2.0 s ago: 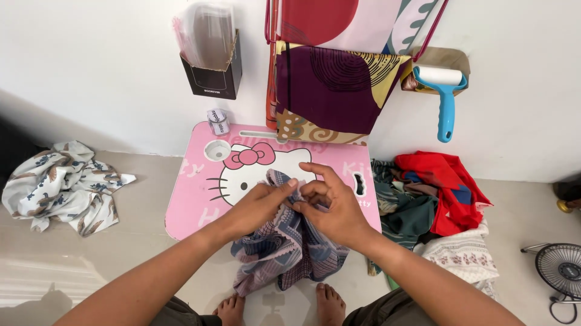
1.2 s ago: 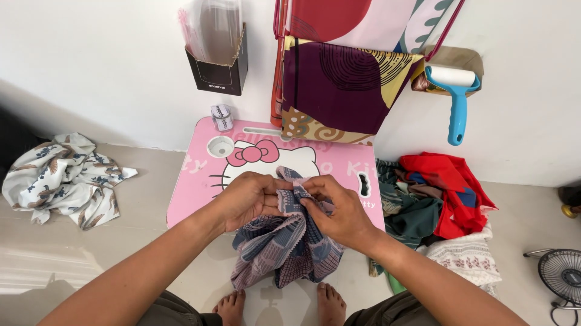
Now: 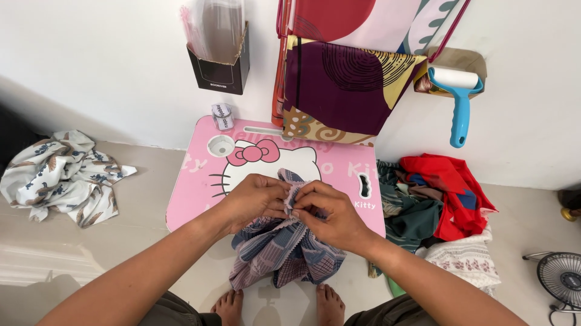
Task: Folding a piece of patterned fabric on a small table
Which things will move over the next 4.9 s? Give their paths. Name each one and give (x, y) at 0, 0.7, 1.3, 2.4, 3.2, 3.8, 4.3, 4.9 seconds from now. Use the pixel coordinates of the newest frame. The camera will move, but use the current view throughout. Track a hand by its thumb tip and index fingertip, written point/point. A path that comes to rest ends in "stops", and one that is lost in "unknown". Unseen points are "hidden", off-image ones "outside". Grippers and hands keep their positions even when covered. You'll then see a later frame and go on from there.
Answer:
left hand: (292, 195)/(297, 192) (293, 195)/(301, 194) (294, 208)/(303, 192) (301, 202)/(299, 192) (299, 195)/(296, 191) (295, 187)/(295, 188) (297, 192)/(299, 188) (302, 197)/(299, 190)
right hand: (295, 211)/(294, 211) (291, 211)/(294, 203) (309, 194)/(308, 197) (300, 205)/(301, 198) (294, 207)/(301, 196) (308, 193)/(301, 195) (315, 185)/(306, 187) (311, 187)/(304, 188)

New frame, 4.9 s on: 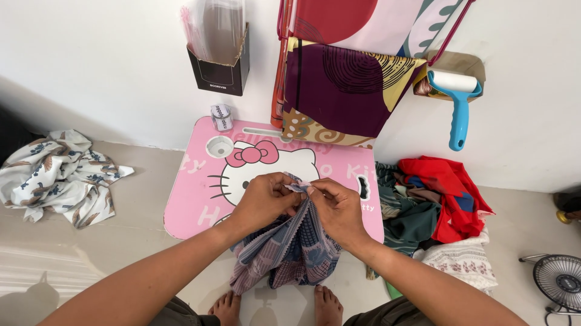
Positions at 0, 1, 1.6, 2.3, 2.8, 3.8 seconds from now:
pink and blue patterned fabric: (288, 245) (299, 249) (332, 256) (319, 236) (301, 249) (272, 234)
left hand: (302, 199)/(299, 191) (308, 239)/(290, 230) (244, 261)/(236, 252) (193, 217)/(172, 225) (100, 181)/(105, 179) (71, 178)/(64, 186)
right hand: (311, 189)/(304, 190) (353, 183)/(351, 181) (435, 174)/(426, 170) (485, 158)/(489, 156) (537, 196)/(538, 186) (463, 190)/(458, 187)

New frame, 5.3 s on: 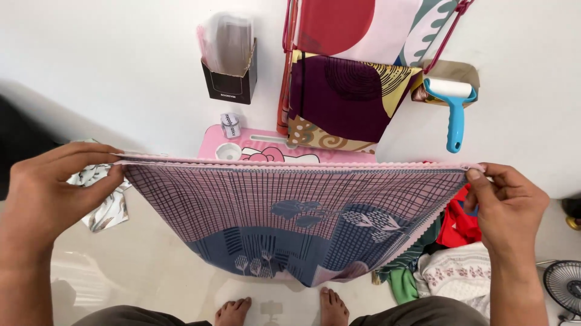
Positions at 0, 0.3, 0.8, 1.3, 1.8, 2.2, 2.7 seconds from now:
pink and blue patterned fabric: (295, 217) (294, 218) (295, 276) (289, 240) (292, 178) (291, 182) (273, 202)
left hand: (120, 163)/(115, 158) (122, 170)/(114, 133) (67, 257)/(68, 260) (95, 142)/(112, 153) (159, 110)/(159, 107) (138, 113)/(137, 109) (196, 160)/(195, 152)
right hand: (470, 170)/(471, 170) (477, 171)/(479, 173) (574, 317)/(579, 316) (501, 179)/(484, 185) (452, 131)/(451, 132) (460, 130)/(461, 131) (387, 146)/(390, 145)

